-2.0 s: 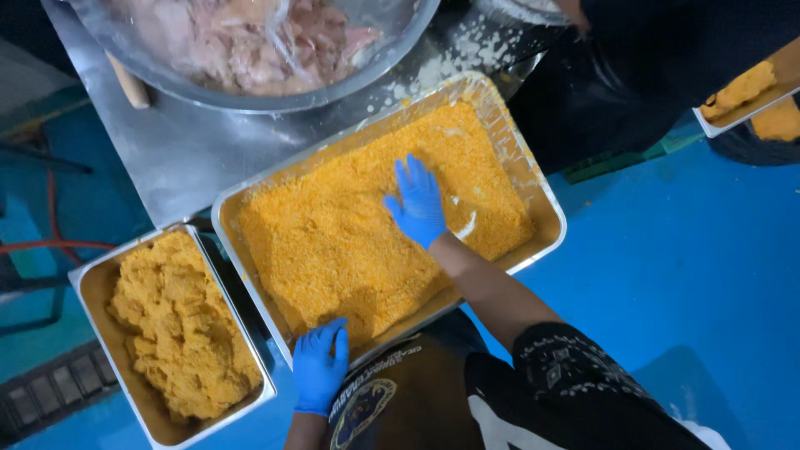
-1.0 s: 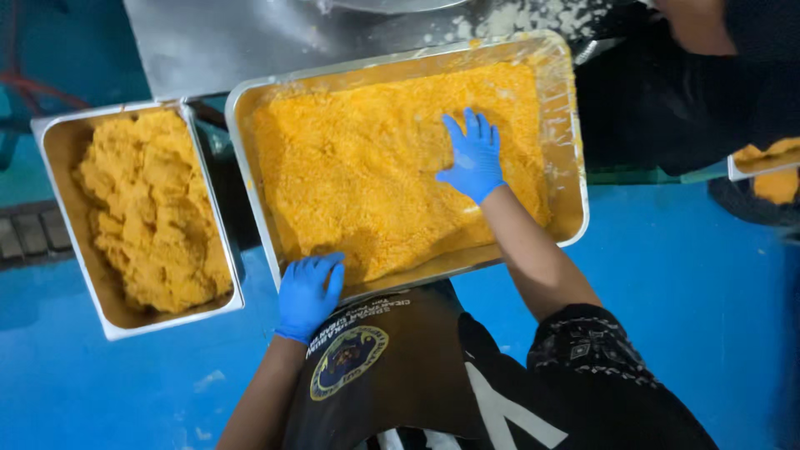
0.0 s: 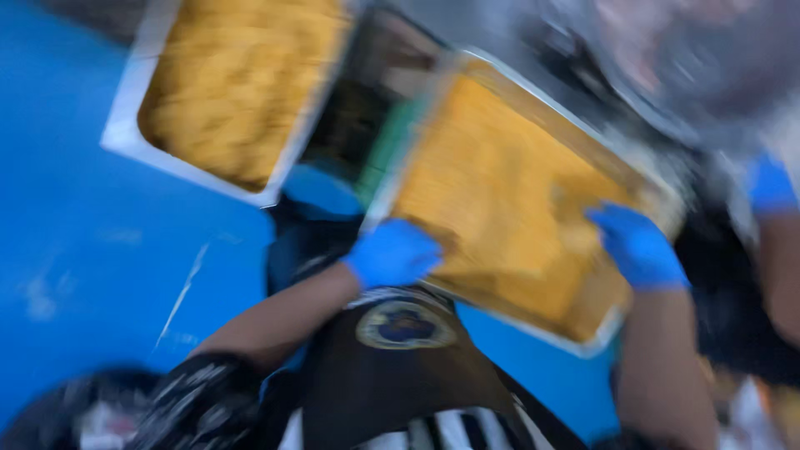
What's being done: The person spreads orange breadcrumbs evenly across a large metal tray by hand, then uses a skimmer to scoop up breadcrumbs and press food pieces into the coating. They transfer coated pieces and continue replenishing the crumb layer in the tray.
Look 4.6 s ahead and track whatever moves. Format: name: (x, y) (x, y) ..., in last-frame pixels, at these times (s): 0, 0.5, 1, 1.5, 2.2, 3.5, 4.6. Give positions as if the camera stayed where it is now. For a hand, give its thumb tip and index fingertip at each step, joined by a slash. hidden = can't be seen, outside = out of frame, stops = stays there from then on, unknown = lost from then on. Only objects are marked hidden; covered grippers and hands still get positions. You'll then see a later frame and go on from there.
breaded chicken piece: (578, 206) (337, 30) hidden hidden hidden hidden hidden
orange breadcrumbs: (506, 200) (506, 200) (506, 200) (510, 201) (491, 203) (484, 203) (491, 203)
left hand: (433, 265)/(424, 261) (446, 242)/(434, 240) (439, 247)/(428, 244) (440, 219)/(430, 163) (444, 239)/(452, 209) (440, 258)/(439, 208) (473, 197)/(472, 165)
right hand: (600, 235)/(588, 214) (365, 16)/(352, 3) (504, 144)/(500, 138) (482, 158)/(449, 154) (507, 221)/(516, 214) (467, 238)/(451, 237) (539, 197)/(551, 194)

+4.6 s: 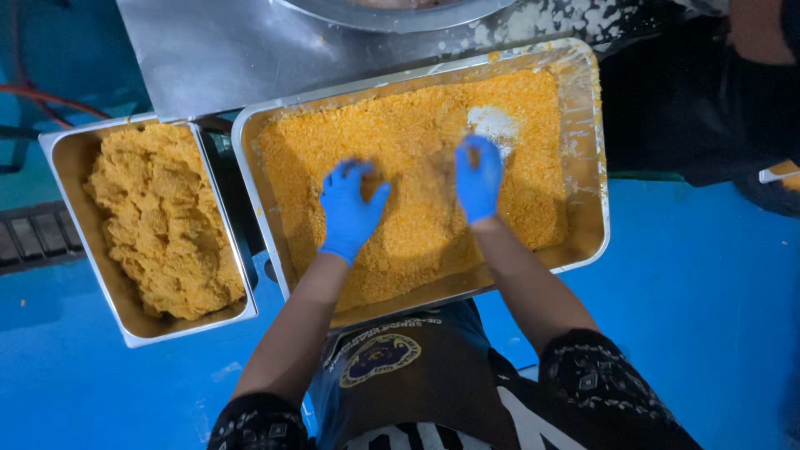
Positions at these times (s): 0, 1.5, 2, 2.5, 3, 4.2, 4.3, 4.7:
breaded chicken piece: hidden (422, 201) (417, 192) (412, 182) (406, 172) (393, 176) (393, 176) (400, 177)
left hand: (391, 189)/(369, 162) (402, 275)/(390, 236) (373, 292)/(359, 260) (368, 290)/(357, 261) (370, 287)/(358, 258) (369, 289)/(362, 265) stops
right hand: (452, 140)/(463, 128) (447, 194)/(439, 181) (379, 187)/(396, 136) (387, 176)/(388, 133) (412, 164)/(410, 138) (442, 174)/(453, 150) (417, 185)/(428, 147) (360, 211)/(372, 155)

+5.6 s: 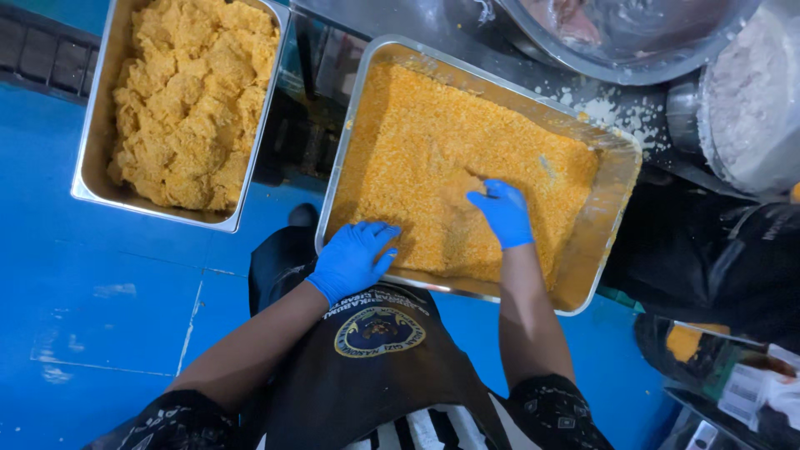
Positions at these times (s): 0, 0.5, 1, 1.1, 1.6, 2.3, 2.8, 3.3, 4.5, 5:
breaded chicken piece: (460, 188) (527, 168) (209, 117) (156, 124) hidden hidden hidden hidden hidden hidden
orange breadcrumbs: (469, 175) (469, 175) (469, 175) (469, 175) (469, 175) (473, 189) (474, 198) (478, 192) (473, 183) (473, 183)
left hand: (392, 257)/(396, 230) (392, 260)/(404, 245) (249, 242)/(253, 223) (228, 254)/(229, 233) (212, 264)/(215, 246) (380, 235)/(391, 205) (391, 219)/(388, 173) (413, 231)/(410, 193) (394, 32)/(403, 13) outside
right hand: (465, 191)/(475, 181) (535, 173)/(556, 157) (236, 111)/(234, 92) (171, 119)/(174, 99) (153, 162)/(156, 152) (381, 221)/(395, 179) (511, 179)/(548, 155) (459, 257)/(466, 211) (497, 230)/(500, 218) (478, 271)/(498, 251)

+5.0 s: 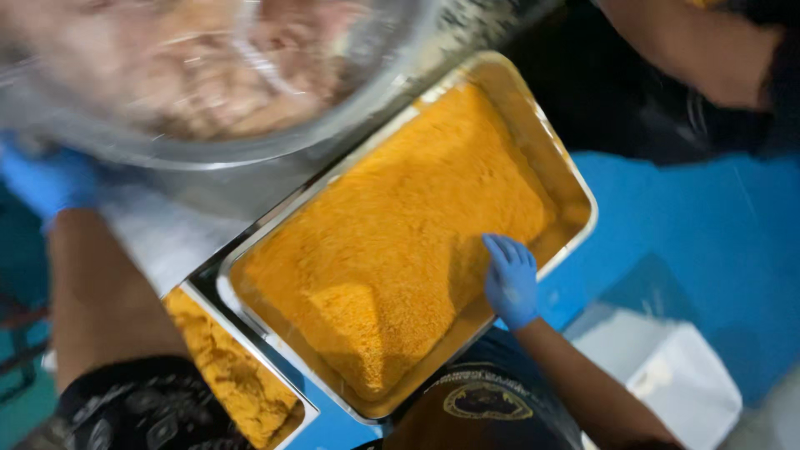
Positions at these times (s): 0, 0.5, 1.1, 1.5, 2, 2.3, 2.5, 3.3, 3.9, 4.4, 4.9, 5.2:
perforated metal skimmer with wooden handle: hidden hidden (63, 408) (239, 369) (251, 320) (264, 302) (279, 292) (325, 263) (324, 269) (288, 304) (290, 323) (281, 320)
orange breadcrumbs: (394, 244) (394, 244) (413, 243) (427, 248) (417, 256) (413, 275) (423, 278) (407, 287) (406, 305) (398, 282) (399, 306) (393, 309)
right hand: (490, 267)/(486, 240) (472, 267)/(488, 233) (443, 121)/(450, 97) (364, 230)/(356, 212) (473, 164)/(465, 151) (377, 240)/(364, 227) (405, 233)/(399, 227) (450, 240)/(457, 219) (421, 279)/(415, 255) (449, 164)/(489, 137) (370, 193)/(368, 170) (317, 277)/(296, 272)

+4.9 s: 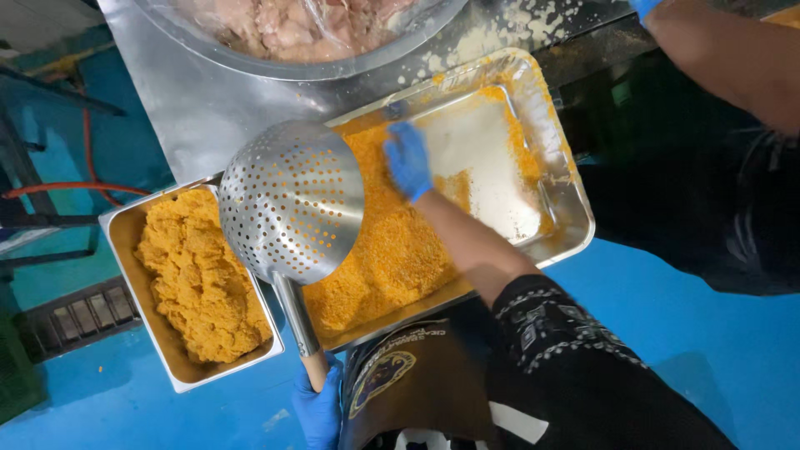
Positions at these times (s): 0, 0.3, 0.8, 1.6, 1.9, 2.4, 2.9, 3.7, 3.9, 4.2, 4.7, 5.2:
perforated metal skimmer with wooden handle: (290, 235) (281, 218) (362, 157) (521, 161) (473, 210) (411, 225) (394, 240) (489, 180) (494, 181) (507, 175) (505, 190) (503, 175)
orange breadcrumbs: (381, 244) (374, 243) (360, 234) (356, 231) (356, 224) (345, 230) (342, 237) (361, 229) stops
left hand: (334, 372)/(326, 361) (329, 358)/(323, 349) (388, 345)/(389, 327) (340, 242)/(312, 211) (349, 223)/(306, 196) (344, 215)/(314, 189) (326, 239)/(307, 203) (312, 263)/(297, 231) (317, 264)/(300, 233) stops
right hand: (385, 132)/(389, 113) (317, 184)/(305, 179) (370, 263)/(335, 260) (530, 227)/(550, 206) (503, 272)/(516, 244) (432, 290)/(444, 265) (415, 299)/(417, 289) (491, 247)/(488, 239) (493, 245)/(488, 237) (501, 240)/(497, 230) (503, 240)/(497, 242) (499, 236)/(494, 231)

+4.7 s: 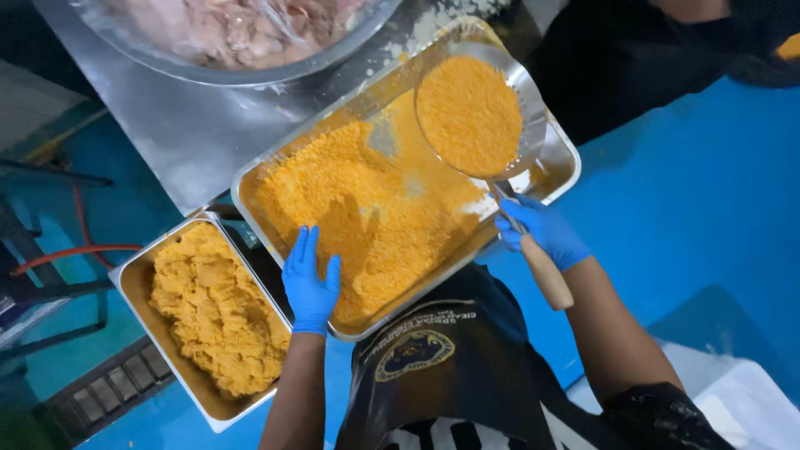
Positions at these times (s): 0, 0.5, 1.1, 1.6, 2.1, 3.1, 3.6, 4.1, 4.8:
perforated metal skimmer with wooden handle: (490, 148) (485, 133) (486, 147) (477, 142) (485, 169) (487, 172) (502, 179) (498, 197) (512, 188)
left hand: (335, 258)/(312, 229) (335, 259)/(314, 229) (335, 261)/(317, 233) (336, 258)/(317, 231) (334, 259)/(316, 232) (353, 247)/(355, 233) (353, 233)/(352, 225) (358, 239)/(358, 227) (341, 260)/(338, 247)
right hand: (501, 194)/(495, 199) (495, 190)/(490, 189) (495, 200)/(486, 195) (487, 202)/(482, 205) (490, 216)/(485, 211) (495, 229)/(488, 234) (507, 234)/(503, 214) (507, 245)/(499, 232) (523, 243)/(514, 225)

